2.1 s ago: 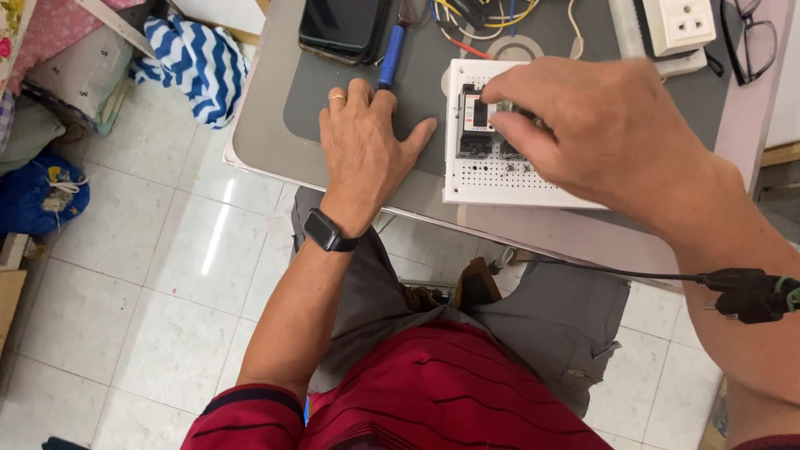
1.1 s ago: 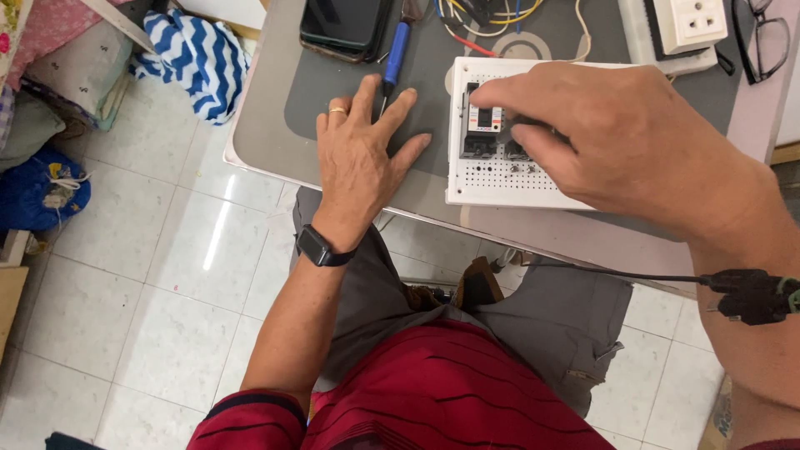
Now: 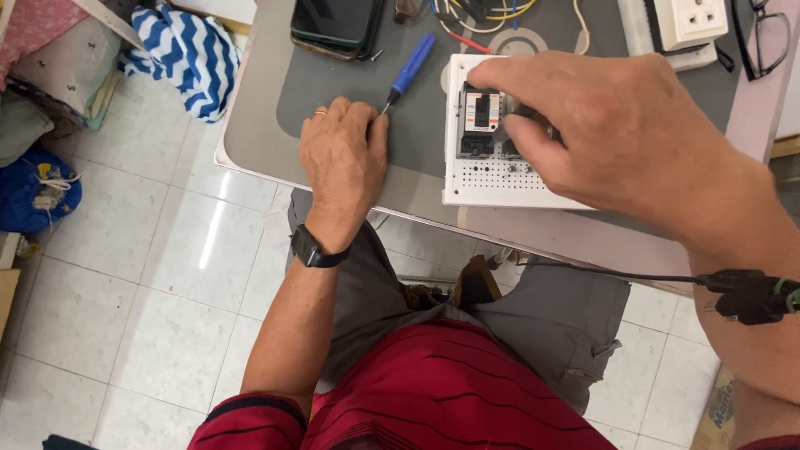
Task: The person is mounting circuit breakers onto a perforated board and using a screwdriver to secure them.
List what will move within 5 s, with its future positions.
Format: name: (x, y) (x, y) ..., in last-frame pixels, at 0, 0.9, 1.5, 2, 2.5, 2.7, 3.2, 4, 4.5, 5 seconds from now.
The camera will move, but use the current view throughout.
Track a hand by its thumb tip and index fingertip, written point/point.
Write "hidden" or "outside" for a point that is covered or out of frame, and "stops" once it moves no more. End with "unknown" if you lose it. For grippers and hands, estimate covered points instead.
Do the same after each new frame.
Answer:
left hand: (379, 115)/(371, 130) (375, 114)/(377, 117) (371, 119)/(372, 135) (387, 118)/(376, 105) (377, 114)/(377, 116) (378, 115)/(376, 118) (369, 120)/(370, 119) (579, 357)/(562, 358) (596, 360)/(566, 363) (322, 109)/(309, 148)
right hand: (522, 114)/(488, 80) (516, 108)/(481, 90) (507, 109)/(493, 98) (510, 111)/(486, 94) (512, 123)/(479, 103) (519, 114)/(484, 92) (513, 120)/(483, 103) (530, 95)/(505, 67) (539, 105)/(492, 62) (536, 130)/(505, 107)

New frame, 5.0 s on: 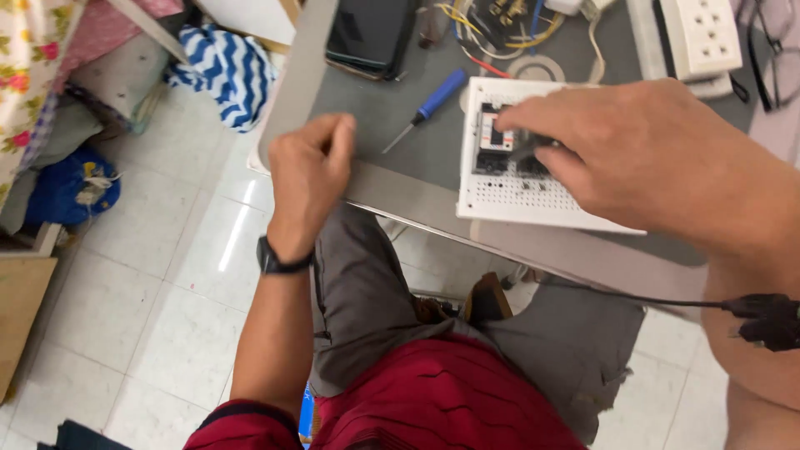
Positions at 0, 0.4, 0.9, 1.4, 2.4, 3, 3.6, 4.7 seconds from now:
left hand: (349, 125)/(334, 159) (340, 113)/(348, 136) (342, 112)/(349, 127) (336, 113)/(339, 102) (322, 117)/(336, 132) (331, 114)/(342, 133) (336, 109)/(348, 128) (337, 111)/(344, 133)
right hand: (546, 152)/(517, 129) (521, 130)/(506, 129) (514, 136)/(505, 117) (499, 122)/(526, 120) (532, 133)/(509, 103) (536, 133)/(494, 111) (512, 120)/(526, 114) (524, 135)/(523, 138)

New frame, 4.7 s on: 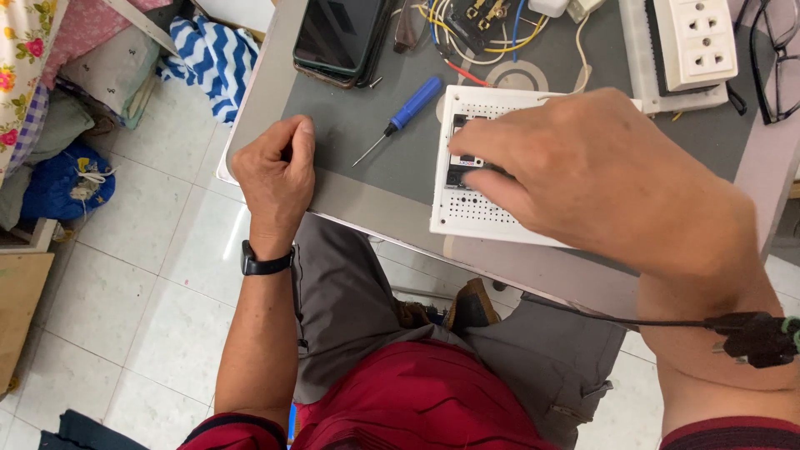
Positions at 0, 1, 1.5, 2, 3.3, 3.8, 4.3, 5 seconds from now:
right hand: (483, 160)/(483, 163) (481, 162)/(467, 156) (482, 178)/(442, 163) (461, 171)/(445, 145) (474, 149)/(501, 153) (487, 173)/(438, 150) (478, 166)/(458, 153) (488, 171)/(465, 171)

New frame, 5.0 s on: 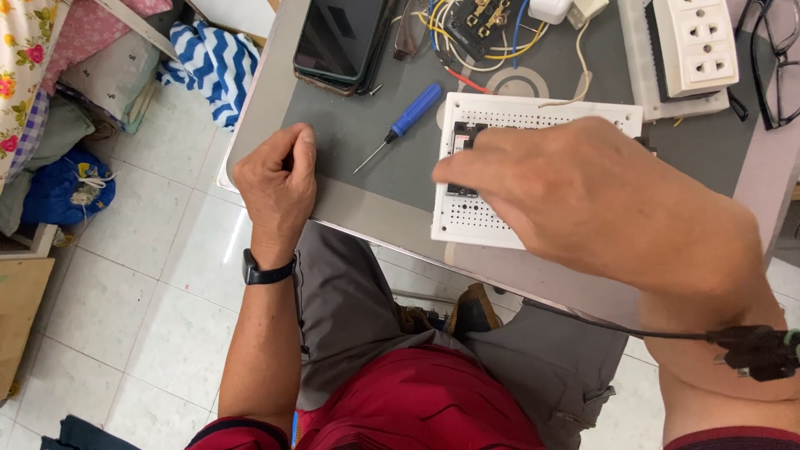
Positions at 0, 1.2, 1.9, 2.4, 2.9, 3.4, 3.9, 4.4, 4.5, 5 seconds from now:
right hand: (488, 182)/(466, 182) (484, 186)/(460, 192) (496, 173)/(449, 162) (489, 175)/(446, 164) (479, 169)/(462, 140) (489, 157)/(464, 150) (489, 161)/(461, 136) (468, 151)/(486, 135) (484, 143)/(471, 144) (491, 172)/(451, 156)

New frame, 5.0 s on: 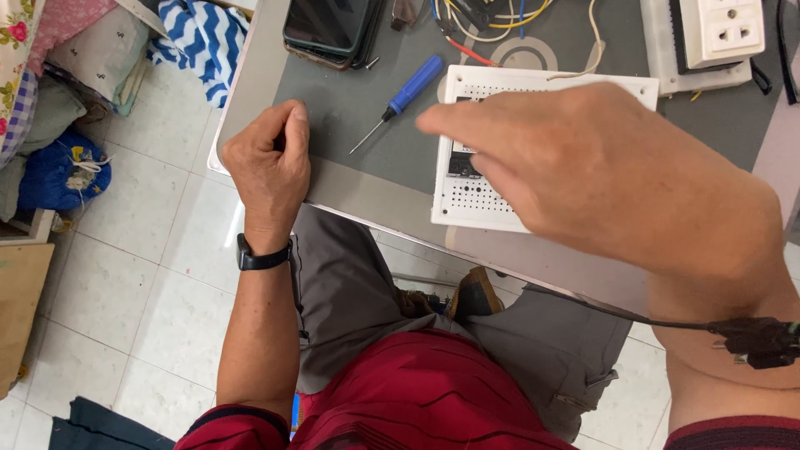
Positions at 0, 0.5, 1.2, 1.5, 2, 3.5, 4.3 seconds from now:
right hand: (496, 151)/(452, 134) (491, 114)/(479, 104) (469, 136)/(492, 125) (501, 160)/(437, 161) (496, 156)/(470, 148) (504, 161)/(458, 134) (492, 142)/(480, 143)

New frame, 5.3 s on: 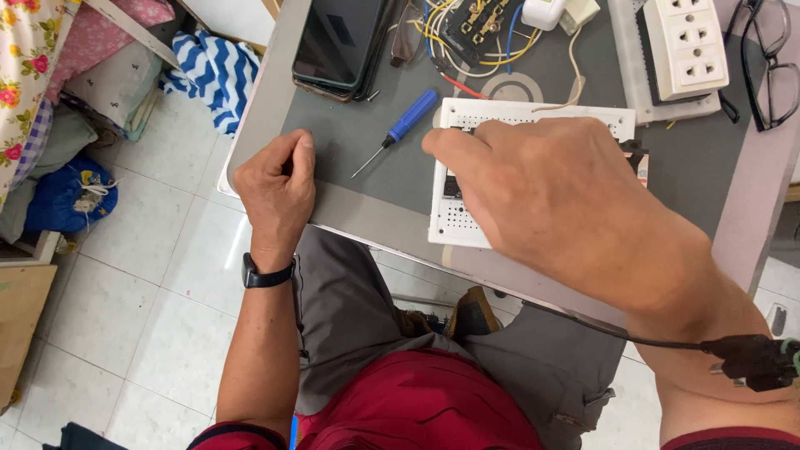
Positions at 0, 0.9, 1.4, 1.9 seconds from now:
right hand: (490, 159)/(474, 171) (456, 176)/(500, 177) (485, 160)/(472, 148) (462, 162)/(470, 157)

